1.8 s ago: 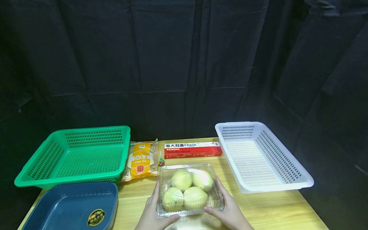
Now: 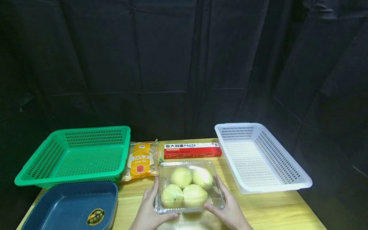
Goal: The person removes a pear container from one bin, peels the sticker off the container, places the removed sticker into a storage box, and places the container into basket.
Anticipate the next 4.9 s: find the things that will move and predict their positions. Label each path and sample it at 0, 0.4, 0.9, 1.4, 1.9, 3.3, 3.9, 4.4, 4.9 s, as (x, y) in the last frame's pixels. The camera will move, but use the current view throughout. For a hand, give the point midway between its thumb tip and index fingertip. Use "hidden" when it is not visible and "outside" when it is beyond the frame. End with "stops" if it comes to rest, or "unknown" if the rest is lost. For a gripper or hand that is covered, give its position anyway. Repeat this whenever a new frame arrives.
clear plastic container of pears: (189, 187) (189, 184) (188, 180) (186, 176) (186, 171) (174, 164) (161, 163) (149, 162) (136, 162)
left hand: (175, 190) (174, 187) (173, 181) (171, 178) (170, 172) (159, 167) (146, 166) (134, 166) (121, 166)
right hand: (217, 186) (217, 183) (216, 179) (215, 176) (215, 171) (204, 163) (192, 160) (181, 159) (168, 157)

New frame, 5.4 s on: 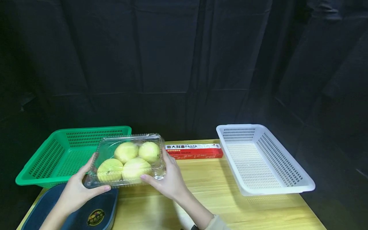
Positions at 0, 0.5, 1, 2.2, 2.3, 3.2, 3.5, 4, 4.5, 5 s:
clear plastic container of pears: (127, 161) (120, 158) (113, 157) (100, 152) (100, 152) (90, 153) (90, 152) (87, 152) stops
left hand: (114, 165) (107, 161) (102, 160) (87, 155) (87, 155) (79, 153) (78, 152) (76, 151) stops
right hand: (160, 156) (153, 153) (148, 152) (134, 147) (134, 147) (126, 148) (124, 148) (121, 146) (118, 146) (115, 147)

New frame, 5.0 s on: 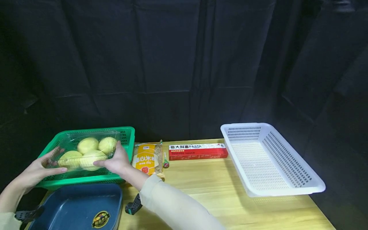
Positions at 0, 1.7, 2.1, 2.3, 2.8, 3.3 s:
clear plastic container of pears: (87, 154) hidden (92, 160) stops

